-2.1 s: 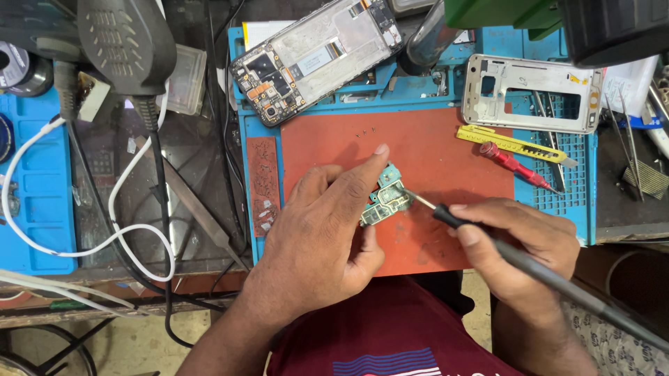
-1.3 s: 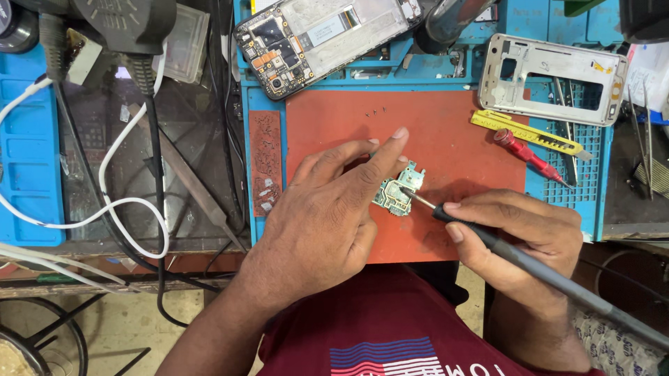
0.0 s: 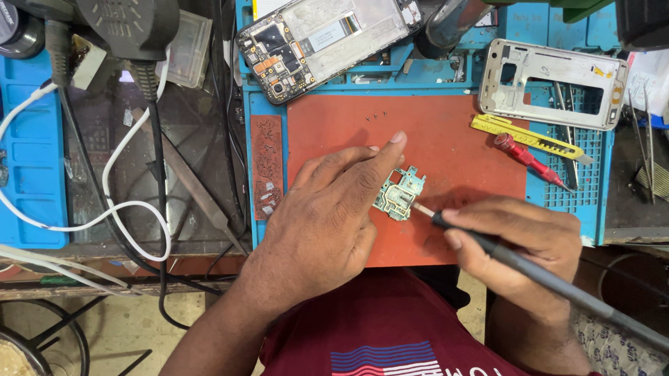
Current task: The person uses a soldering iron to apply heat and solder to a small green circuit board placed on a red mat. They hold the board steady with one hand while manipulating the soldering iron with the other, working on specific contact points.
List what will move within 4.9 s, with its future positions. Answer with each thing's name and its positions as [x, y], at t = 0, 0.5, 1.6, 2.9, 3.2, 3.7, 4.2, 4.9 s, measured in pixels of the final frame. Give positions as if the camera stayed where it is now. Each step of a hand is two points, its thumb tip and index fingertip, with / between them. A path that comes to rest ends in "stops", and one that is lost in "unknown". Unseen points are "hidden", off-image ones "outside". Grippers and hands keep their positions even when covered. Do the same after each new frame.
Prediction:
small green circuit board: [398, 194] [399, 191] [394, 191] [390, 195] [394, 196] [398, 196] [398, 196] [411, 188]
black-handled soldering iron: [531, 269] [536, 268] [531, 264] [529, 270] [532, 268] [535, 267] [534, 269] [584, 256]
left hand: [356, 216]/[396, 137] [358, 214]/[397, 132] [357, 215]/[389, 131] [357, 218]/[383, 129] [359, 220]/[386, 129] [364, 219]/[392, 131] [365, 218]/[391, 132] [412, 222]/[391, 127]
right hand: [449, 234]/[454, 209] [448, 238]/[451, 211] [445, 235]/[448, 205] [439, 239]/[441, 209] [441, 240]/[444, 208] [447, 233]/[449, 203] [448, 235]/[450, 206] [510, 224]/[509, 195]

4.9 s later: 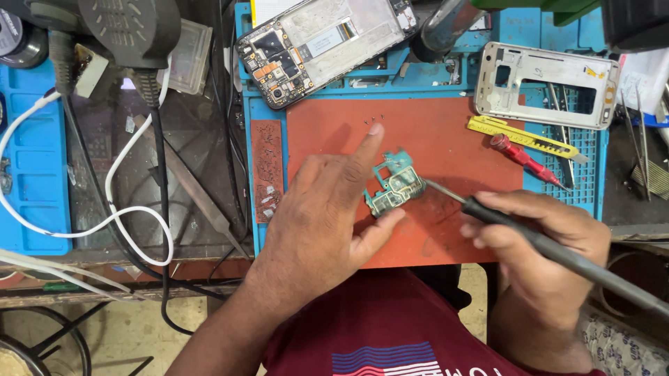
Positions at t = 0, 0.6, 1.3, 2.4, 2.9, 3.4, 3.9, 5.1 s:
small green circuit board: [395, 185] [400, 187] stops
black-handled soldering iron: [554, 251] [539, 263] [542, 270] [548, 271] [549, 269] [551, 266] [547, 266] [541, 271]
left hand: [396, 217]/[376, 127] [406, 227]/[386, 130] [410, 230]/[389, 131] [413, 230]/[391, 129] [413, 231]/[391, 128] [414, 228]/[394, 129] [414, 229]/[395, 131] [408, 229]/[390, 131]
right hand: [487, 220]/[488, 194] [449, 215]/[452, 194] [447, 219]/[450, 197] [453, 217]/[456, 193] [454, 218]/[457, 194] [458, 217]/[459, 193] [454, 219]/[457, 195] [450, 222]/[454, 195]

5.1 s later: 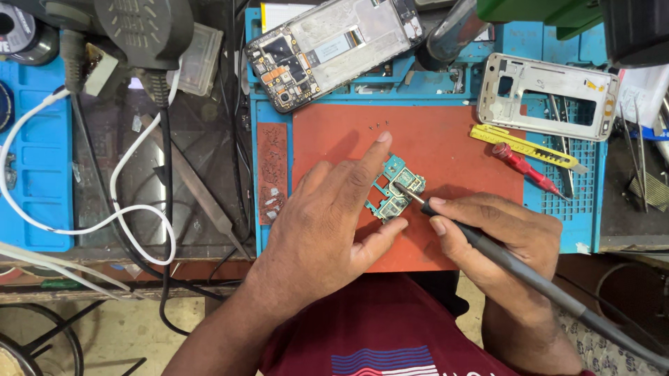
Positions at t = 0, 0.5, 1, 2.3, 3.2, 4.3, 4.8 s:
black-handled soldering iron: [521, 269] [521, 271] [516, 267] [507, 262] [513, 258] [506, 260] [512, 257]

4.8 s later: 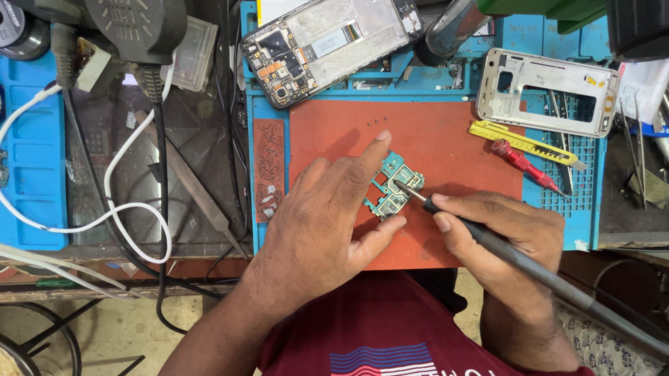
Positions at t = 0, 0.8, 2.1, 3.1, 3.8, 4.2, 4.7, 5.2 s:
small green circuit board: [393, 186] [395, 185] [397, 185] [404, 183] [401, 181] [405, 183] [407, 186] [408, 189]
black-handled soldering iron: [524, 263] [527, 261] [535, 262] [542, 261] [540, 261] [543, 262] [548, 262] [552, 267]
left hand: [400, 227]/[383, 133] [402, 227]/[385, 133] [401, 224]/[387, 130] [405, 224]/[395, 128] [403, 224]/[390, 126] [405, 224]/[394, 128] [406, 226]/[397, 132] [409, 228]/[398, 132]
right hand: [436, 220]/[441, 195] [440, 216]/[444, 193] [448, 211]/[452, 186] [450, 210]/[456, 189] [449, 210]/[455, 186] [453, 212]/[458, 189] [458, 213]/[462, 191] [460, 212]/[463, 193]

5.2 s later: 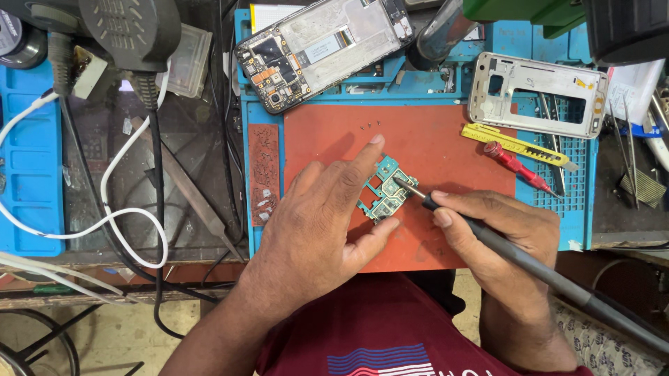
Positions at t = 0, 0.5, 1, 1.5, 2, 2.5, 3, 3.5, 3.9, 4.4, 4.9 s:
small green circuit board: [388, 190] [391, 188] [392, 190] [389, 192] [389, 192] [392, 190] [393, 190] [397, 186] [397, 186] [401, 186] [401, 191]
black-handled soldering iron: [524, 260] [527, 258] [530, 262] [524, 266] [525, 268] [532, 266] [527, 268] [533, 265] [533, 266] [533, 264] [535, 269]
left hand: [392, 227]/[376, 138] [394, 227]/[379, 137] [394, 229]/[381, 139] [392, 230]/[378, 140] [391, 229]/[378, 138] [395, 228]/[382, 138] [395, 227]/[383, 136] [398, 226]/[386, 135] [398, 225]/[386, 134] [401, 225]/[391, 134] [400, 230]/[389, 139]

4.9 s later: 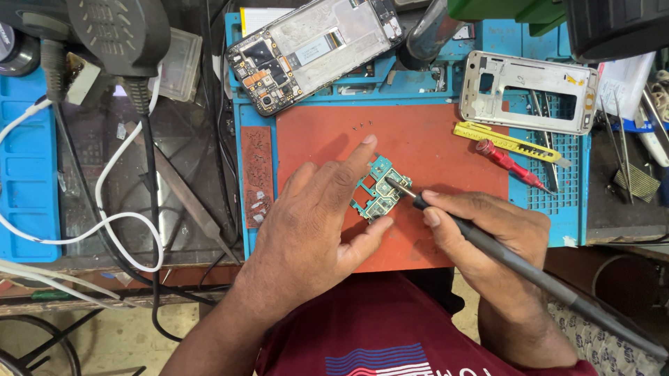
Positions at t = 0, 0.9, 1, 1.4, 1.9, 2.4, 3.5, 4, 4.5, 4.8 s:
black-handled soldering iron: [514, 262] [515, 262] [514, 266] [516, 269] [521, 259] [515, 258] [523, 256] [516, 253] [519, 248] [514, 257]
left hand: [383, 227]/[368, 138] [381, 228]/[363, 140] [382, 231]/[365, 141] [382, 230]/[365, 140] [384, 228]/[369, 140] [387, 223]/[372, 136] [389, 224]/[376, 138] [358, 216]/[373, 149] [355, 214]/[377, 152] [355, 215]/[381, 155]
right hand: [430, 211]/[435, 190] [431, 210]/[434, 189] [432, 213]/[435, 190] [434, 208]/[438, 187] [434, 209]/[439, 186] [433, 209]/[435, 186] [441, 211]/[445, 191] [442, 226]/[444, 202] stops

